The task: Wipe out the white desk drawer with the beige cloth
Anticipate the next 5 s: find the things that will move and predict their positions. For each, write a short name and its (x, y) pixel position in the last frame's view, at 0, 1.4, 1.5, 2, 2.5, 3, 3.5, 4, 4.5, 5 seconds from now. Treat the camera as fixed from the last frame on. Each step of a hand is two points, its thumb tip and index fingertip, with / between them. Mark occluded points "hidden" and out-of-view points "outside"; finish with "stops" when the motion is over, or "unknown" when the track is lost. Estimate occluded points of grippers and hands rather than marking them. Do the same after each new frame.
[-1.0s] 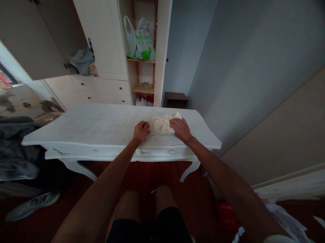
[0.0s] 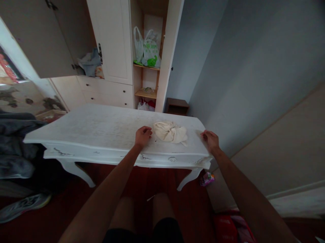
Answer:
white desk drawer: (172, 159) (172, 159) (172, 159) (172, 159) (172, 159) (172, 159) (172, 159) (172, 160) (173, 160) (173, 169)
left hand: (150, 130)/(151, 130) (152, 129)/(148, 128) (152, 129)/(148, 127) (149, 127)/(148, 129) (149, 127)/(148, 129) (149, 132)/(148, 133) (168, 164)/(167, 164) (172, 157)/(176, 162) (172, 158)/(177, 162) (176, 177)/(181, 182)

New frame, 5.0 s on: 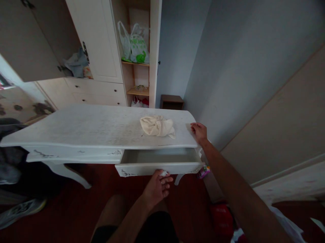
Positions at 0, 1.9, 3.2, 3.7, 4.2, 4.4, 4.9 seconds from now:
beige cloth: (157, 126) (153, 126) (180, 169) (161, 169) (141, 170) (133, 170) (134, 205)
white desk drawer: (160, 163) (165, 185) stops
right hand: (192, 124)/(191, 125) (151, 134)/(150, 111) (182, 156)/(183, 155) unknown

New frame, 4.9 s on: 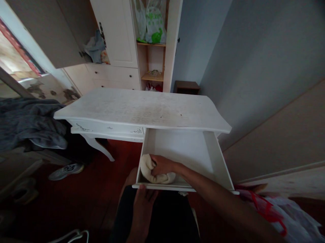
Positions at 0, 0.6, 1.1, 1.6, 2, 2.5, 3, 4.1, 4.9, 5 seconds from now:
beige cloth: (155, 173) (158, 177) (180, 176) (197, 167) (193, 142) (190, 138) (163, 140) (184, 162) (208, 164) (209, 163)
left hand: (144, 187)/(146, 183) (143, 187)/(144, 184) (144, 185)/(145, 185) (145, 184)/(146, 185) (144, 184)/(145, 186) (144, 183)/(146, 185) (144, 183)/(146, 184) (143, 187)/(144, 190) (143, 186)/(145, 187) (144, 186)/(145, 187)
right hand: (153, 174)/(145, 164) (158, 176)/(149, 177) (187, 177)/(177, 179) (201, 169)/(194, 168) (195, 145)/(190, 144) (191, 138)/(189, 136) (153, 144)/(153, 130) (172, 176)/(172, 177) (203, 174)/(201, 176) (204, 174)/(204, 177)

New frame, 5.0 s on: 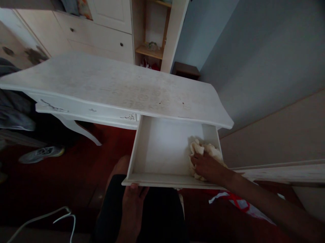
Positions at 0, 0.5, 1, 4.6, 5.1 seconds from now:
beige cloth: (205, 157) (206, 147) (195, 141) (219, 164) (202, 145)
right hand: (199, 168)/(197, 170) (202, 138)/(198, 136) (191, 129)/(192, 121) (221, 168)/(230, 153) (208, 146)/(200, 134)

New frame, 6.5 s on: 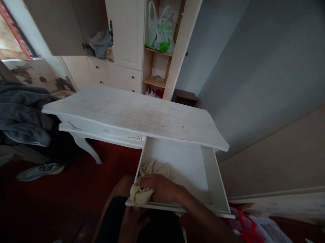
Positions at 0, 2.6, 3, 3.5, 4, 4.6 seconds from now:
beige cloth: (146, 182) (185, 123) (191, 126) stops
white desk drawer: (179, 178) (179, 178) (180, 178) (180, 178) (180, 179) (181, 170)
left hand: (138, 203)/(137, 199) (179, 208)/(178, 210) (177, 209)/(182, 218) (181, 210)/(185, 215) (182, 206)/(184, 218) (183, 187)/(186, 199)
right hand: (147, 198)/(142, 196) (187, 131)/(187, 118) (195, 148)/(201, 130) (203, 142)/(207, 136) (203, 142)/(207, 136) (207, 139)/(206, 140)

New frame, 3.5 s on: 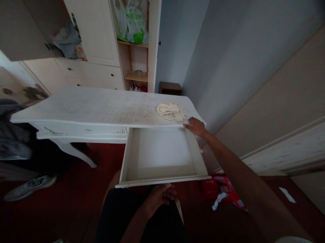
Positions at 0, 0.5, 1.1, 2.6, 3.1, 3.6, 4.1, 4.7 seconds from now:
beige cloth: (170, 112) (170, 112) (170, 112) (170, 112) (170, 112) (171, 112) (170, 141) (182, 139)
white desk drawer: (162, 157) (162, 157) (162, 150) (162, 131) (165, 126) stops
left hand: (168, 183)/(173, 187) (168, 179)/(172, 189) (167, 164)/(172, 174) (171, 129)/(169, 137) (176, 107)/(168, 90) (178, 115)/(177, 101) (166, 147)/(168, 137) (182, 143)/(184, 142)
right hand: (184, 125)/(188, 120) (184, 125)/(188, 119) (187, 121)/(187, 123) (188, 123)/(187, 120) (188, 123)/(188, 120) (188, 123)/(188, 119) (188, 123)/(188, 119) (193, 124)/(190, 122)

